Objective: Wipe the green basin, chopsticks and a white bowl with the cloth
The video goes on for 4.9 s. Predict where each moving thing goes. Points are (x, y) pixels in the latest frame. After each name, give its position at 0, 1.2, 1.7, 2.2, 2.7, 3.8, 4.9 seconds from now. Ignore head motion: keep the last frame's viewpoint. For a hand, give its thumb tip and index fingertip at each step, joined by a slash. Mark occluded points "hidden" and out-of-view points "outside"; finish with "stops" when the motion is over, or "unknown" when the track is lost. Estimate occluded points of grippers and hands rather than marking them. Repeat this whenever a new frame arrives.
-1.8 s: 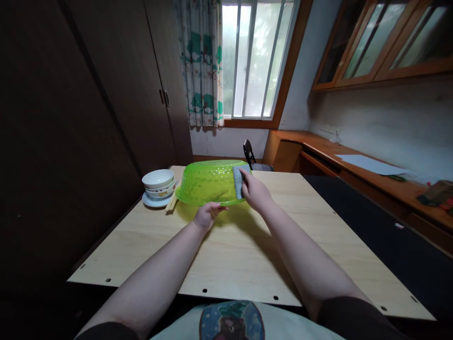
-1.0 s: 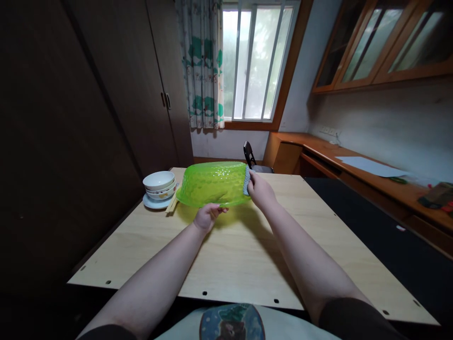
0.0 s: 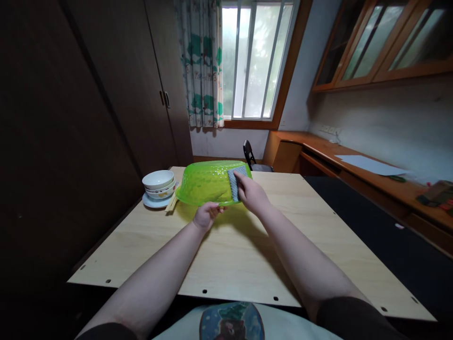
green plastic basin: (213, 183) (214, 182) (214, 178) (223, 176) (221, 183) stops
grey cloth: (237, 183) (246, 175) (243, 171) (242, 174) (234, 182) (241, 182) (241, 182)
left hand: (217, 203)/(219, 206) (209, 201)/(212, 202) (200, 194)/(205, 192) (213, 197)/(222, 195) (219, 197)/(224, 195) (219, 200)/(222, 198) (221, 201)/(224, 199)
right hand: (239, 185)/(233, 170) (249, 177)/(245, 168) (243, 191)/(246, 186) (233, 196)/(232, 191) (228, 198)/(228, 197) (237, 185)/(234, 170) (237, 187)/(233, 174)

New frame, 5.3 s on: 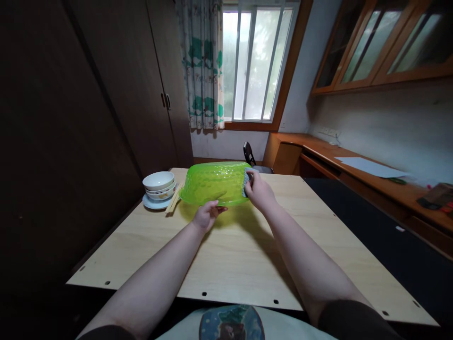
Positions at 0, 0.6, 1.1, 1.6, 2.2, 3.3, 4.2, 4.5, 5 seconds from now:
grey cloth: (248, 182) (248, 181) (242, 184) (238, 182) (239, 179) (251, 180) (247, 176) (247, 178) (240, 179)
left hand: (218, 201)/(220, 201) (219, 202)/(221, 202) (221, 202)/(223, 202) (219, 201)/(222, 201) (218, 202)/(221, 200) (218, 202)/(220, 203) (209, 199)/(214, 195) (202, 195)/(207, 185) (207, 194)/(219, 194)
right hand: (248, 182)/(246, 172) (247, 183)/(244, 173) (239, 188)/(235, 179) (237, 189)/(236, 175) (238, 186)/(237, 178) (250, 177)/(249, 171) (250, 177)/(248, 170) (247, 197)/(249, 188) (235, 202)/(240, 197)

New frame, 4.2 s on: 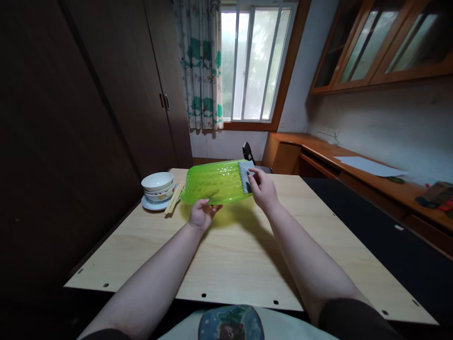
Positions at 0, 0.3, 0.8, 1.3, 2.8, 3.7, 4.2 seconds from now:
grey cloth: (246, 176) (247, 178) (240, 179) (234, 189) (242, 182) (245, 180) (248, 177)
left hand: (208, 200)/(213, 196) (201, 195)/(207, 186) (207, 194)/(218, 194) (219, 205)/(225, 207) (218, 204)/(225, 201) (216, 204)/(223, 203) (213, 203)/(219, 201)
right hand: (249, 177)/(247, 171) (246, 197)/(249, 189) (234, 202)/(239, 197) (232, 195)/(233, 193) (241, 185)/(236, 177) (244, 184)/(239, 176) (247, 182)/(241, 174)

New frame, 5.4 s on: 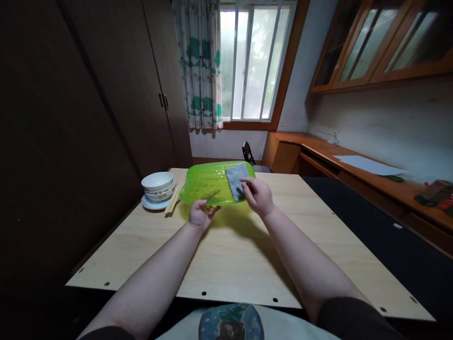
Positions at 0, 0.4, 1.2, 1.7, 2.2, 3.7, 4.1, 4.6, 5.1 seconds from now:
grey cloth: (238, 181) (231, 179) (231, 189) (242, 181) (246, 180) (252, 178) (242, 182) (259, 181) (262, 180)
left hand: (205, 200)/(214, 188) (192, 189)/(203, 183) (222, 208)/(228, 204) (216, 204)/(224, 190) (214, 204)/(222, 189) (211, 203)/(219, 188) (212, 203)/(220, 189) (218, 210)/(227, 198) (211, 203)/(218, 187)
right hand: (242, 185)/(237, 181) (235, 199)/(238, 194) (225, 195)/(222, 185) (241, 182)/(239, 171) (245, 179)/(243, 171) (250, 175)/(250, 170) (239, 183)/(238, 174) (259, 171)/(257, 173) (267, 171)/(266, 174)

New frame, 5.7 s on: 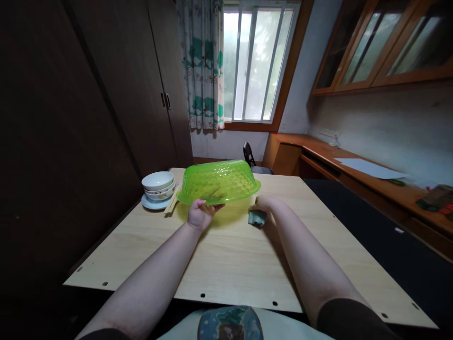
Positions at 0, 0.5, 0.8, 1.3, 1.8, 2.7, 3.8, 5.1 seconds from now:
green plastic basin: (219, 183) (218, 182) (228, 174) (282, 167) (297, 177) stops
grey cloth: (257, 217) (256, 219) (256, 219) (256, 219) (256, 219) (256, 219) hidden (222, 205)
left hand: (205, 200)/(212, 184) (202, 197)/(212, 185) (214, 199)/(228, 196) (219, 201)/(229, 199) (219, 201)/(229, 198) (219, 201)/(227, 198) (223, 203)/(225, 201) (225, 202)/(224, 197)
right hand: (251, 207)/(257, 207) (246, 194)/(249, 194) (262, 182)/(266, 187) (306, 179)/(307, 177) (311, 186)/(316, 186) (332, 185)/(332, 186) unknown

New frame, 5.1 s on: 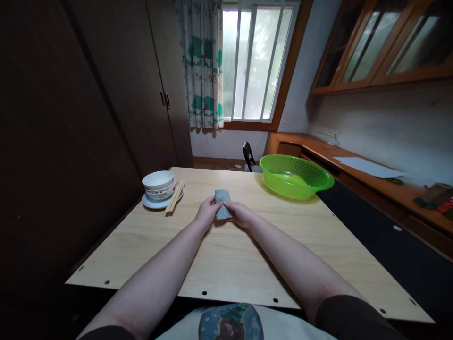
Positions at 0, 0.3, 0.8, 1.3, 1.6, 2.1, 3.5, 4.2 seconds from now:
grey cloth: (223, 204) (229, 205) (228, 204) (228, 205) (227, 207) (232, 204) (231, 212) (232, 205)
wooden chopsticks: (177, 197) (177, 197) (178, 194) (178, 191) (207, 185) (226, 199) (233, 200) (227, 202)
left hand: (226, 200)/(224, 196) (208, 194)/(206, 189) (178, 201)/(178, 198) (176, 197)/(174, 195) (198, 193)/(200, 192) (224, 202)/(223, 205) (228, 208)/(226, 216) (225, 205)/(225, 212)
right hand: (224, 202)/(220, 202) (228, 201)/(226, 198) (229, 204)/(227, 199) (229, 205)/(226, 200) (228, 202)/(225, 199) (231, 200)/(227, 200) (227, 201)/(226, 206) (231, 204)/(230, 199)

